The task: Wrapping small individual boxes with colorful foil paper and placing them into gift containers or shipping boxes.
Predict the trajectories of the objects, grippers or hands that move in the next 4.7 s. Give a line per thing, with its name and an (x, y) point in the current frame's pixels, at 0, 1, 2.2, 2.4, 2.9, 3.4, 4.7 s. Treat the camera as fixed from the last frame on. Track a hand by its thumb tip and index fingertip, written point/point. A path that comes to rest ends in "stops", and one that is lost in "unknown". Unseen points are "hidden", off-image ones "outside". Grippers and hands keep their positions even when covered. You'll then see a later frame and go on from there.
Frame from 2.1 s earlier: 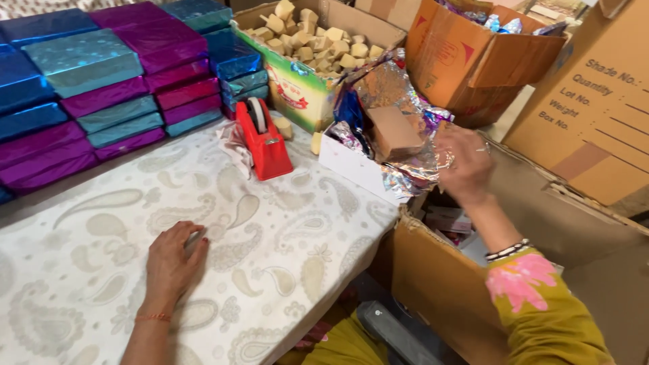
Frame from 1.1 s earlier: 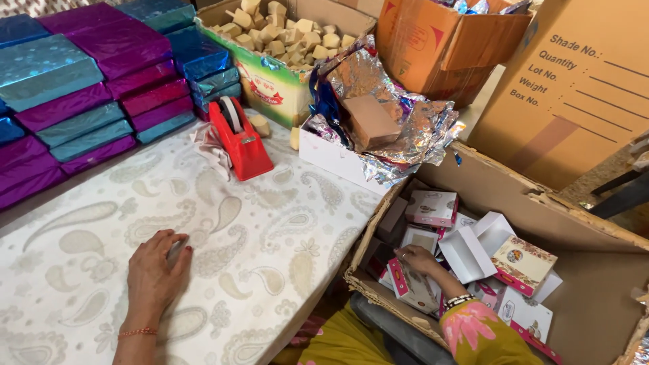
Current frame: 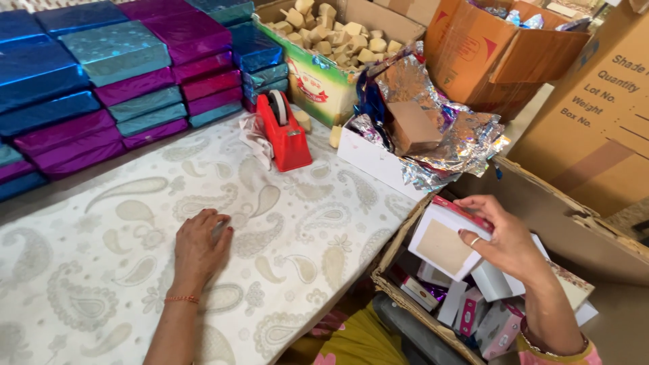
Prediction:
floral cream box lid with pink sides: (458, 215) (264, 243) (264, 240) (245, 241) (188, 210) (195, 204) (198, 196)
white box base tray: (444, 243) hidden hidden hidden hidden hidden (211, 211)
large worn open cardboard carton: (522, 274) (490, 255) (426, 220) stops
left hand: (228, 229)/(226, 219) (238, 233)/(224, 209) (238, 230)/(224, 211) (205, 221)/(179, 203) (149, 215)/(133, 213) (161, 215)/(144, 207) (190, 213)/(143, 193)
right hand: (460, 236)/(463, 205) (379, 282)/(391, 271) (350, 254)/(345, 229) (275, 263)/(255, 231) (231, 202)/(199, 185) (224, 188)/(218, 170) (223, 191)/(210, 182)

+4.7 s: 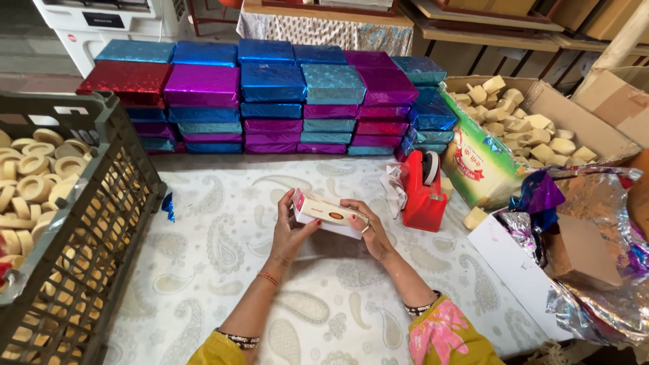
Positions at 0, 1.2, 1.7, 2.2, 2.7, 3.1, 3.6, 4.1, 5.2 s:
floral cream box lid with pink sides: (330, 211) (333, 209) (333, 208) (336, 209) (328, 209) (366, 181) (367, 194) (363, 192) (360, 191)
white box base tray: (333, 228) (339, 231) (339, 233) (337, 235) (329, 242) (335, 230) (327, 235) stops
left hand: (318, 221)/(293, 189) (327, 229)/(299, 186) (330, 230)/(303, 189) (334, 233)/(304, 189) (320, 225)/(298, 187) (310, 224)/(301, 193) (304, 214)/(302, 200) stops
right hand: (352, 217)/(343, 204) (365, 209)/(348, 197) (356, 216)/(350, 201) (359, 214)/(350, 203) (342, 232)/(341, 205) (402, 191)/(385, 186) (411, 186)/(386, 192) (380, 196)/(392, 194) (458, 180)/(460, 169)

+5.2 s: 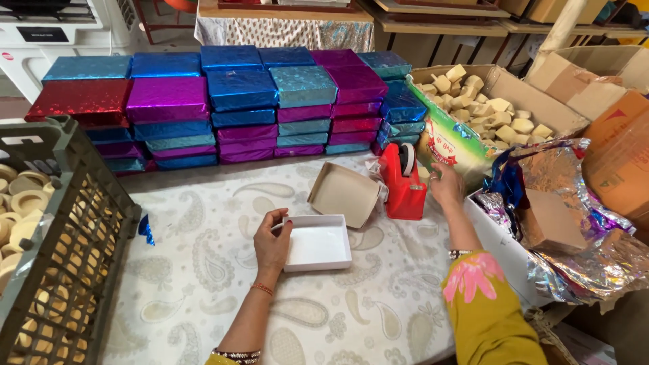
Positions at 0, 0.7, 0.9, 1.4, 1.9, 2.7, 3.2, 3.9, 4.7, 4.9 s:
white box base tray: (316, 242) (316, 245) (316, 244) (316, 244) (316, 245) (314, 258) (320, 255) (323, 249) (326, 237) (324, 237)
wooden spinning top: (452, 207) (452, 207) (447, 209) (444, 212) (435, 179) (303, 244) (309, 243) stops
wooden spinning top: (430, 176) hidden hidden hidden hidden (326, 239) (334, 238) stops
left hand: (289, 221)/(287, 211) (289, 223)/(288, 213) (290, 223)/(288, 214) (288, 222)/(287, 213) (289, 222)/(287, 214) (286, 218)/(287, 214) (313, 232)/(307, 220) (311, 232)/(304, 207) (302, 213)/(298, 204) (299, 213)/(296, 204)
right hand: (433, 174)/(433, 162) (430, 193)/(436, 175) (435, 201)/(442, 187) (433, 214)/(426, 188) (437, 196)/(435, 167) (327, 259)/(297, 230) (348, 211)/(312, 194) (333, 213)/(284, 221) (477, 115)/(482, 118) (475, 127)/(474, 127)

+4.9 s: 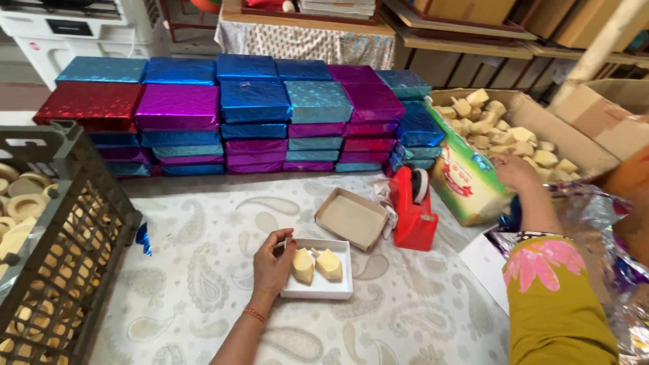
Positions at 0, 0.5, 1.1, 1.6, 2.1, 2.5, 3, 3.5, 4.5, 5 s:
white box base tray: (317, 271) (319, 271) (320, 271) (321, 270) (322, 271) (325, 270) (319, 278) (311, 289) (303, 289) (310, 288)
wooden spinning top: hidden hidden hidden hidden hidden (525, 139) (530, 147) (342, 248) (313, 286) (317, 289)
left hand: (293, 242)/(291, 231) (295, 247)/(294, 236) (294, 249)/(294, 238) (295, 248)/(295, 237) (295, 248)/(295, 237) (296, 248)/(296, 238) (294, 248)/(293, 239) (303, 258)/(296, 238) (294, 273)/(298, 243) (296, 254)/(292, 236)
right hand: (496, 160)/(495, 159) (490, 186)/(488, 178) (506, 173)/(510, 169) (502, 179)/(509, 176) (512, 168)/(514, 166) (520, 165)/(524, 162) (548, 154)/(555, 152) (365, 240)/(369, 235) (333, 284)/(329, 279) (359, 254)/(355, 246)

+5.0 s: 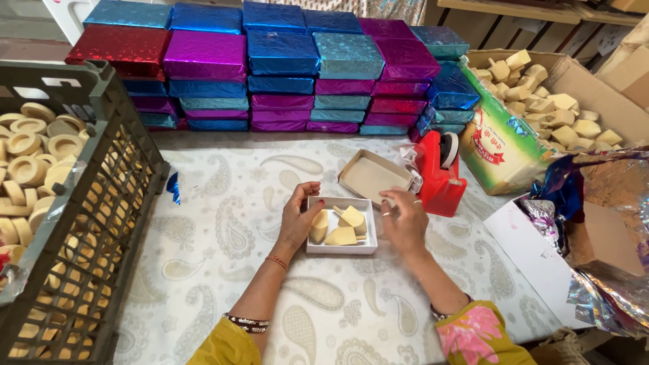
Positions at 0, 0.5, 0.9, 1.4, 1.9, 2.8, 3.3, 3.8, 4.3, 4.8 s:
floral cream box lid with pink sides: (374, 177) (376, 173) (369, 166) (351, 203) (345, 217) (339, 213) (344, 216) (342, 212) (342, 207) (339, 212)
white box base tray: (342, 226) (345, 226) (342, 226) (337, 244) (331, 247) (331, 247) (331, 247) (331, 247) (331, 247) (340, 240)
left hand: (322, 202)/(319, 185) (318, 195)/(318, 186) (310, 189)/(317, 182) (315, 199)/(318, 186) (316, 202)/(308, 175) (315, 203)/(312, 183) (319, 209)/(318, 193) (313, 199)/(305, 186) (308, 204)/(301, 188) (319, 200)/(304, 178)
right hand: (384, 205)/(381, 197) (388, 202)/(392, 195) (422, 189)/(414, 183) (397, 188)/(387, 187) (381, 196)/(374, 194) (368, 209)/(371, 188) (370, 202)/(370, 186) stops

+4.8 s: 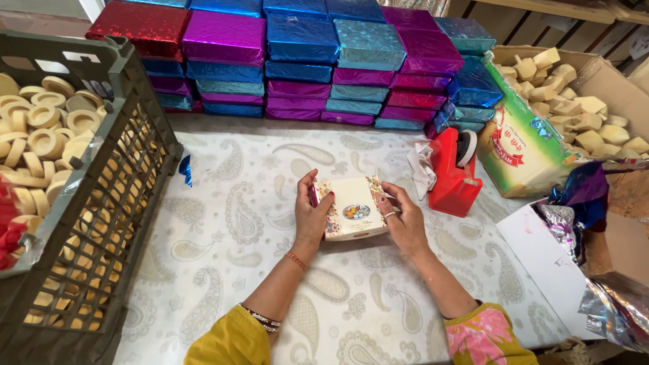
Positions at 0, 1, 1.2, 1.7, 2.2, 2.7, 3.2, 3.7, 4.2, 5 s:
floral cream box lid with pink sides: (351, 208) (358, 221) (359, 222) (361, 228) (361, 228) (362, 227) (364, 225) (364, 233) (364, 230) (358, 230)
left hand: (332, 195)/(317, 172) (328, 189)/(326, 180) (329, 189)/(330, 184) (339, 198)/(339, 187) (339, 197)/(337, 189) (339, 196)/(335, 189) (342, 198)/(340, 198) (342, 198)/(339, 201) (338, 197)/(335, 195) (335, 196)/(331, 195)
right hand: (381, 199)/(383, 185) (382, 200)/(380, 190) (383, 200)/(380, 193) (383, 198)/(381, 199) (386, 199)/(379, 198) (383, 201)/(378, 201) (388, 198)/(383, 199) (387, 200)/(383, 204) (380, 204)/(378, 196) (368, 223)/(370, 201)

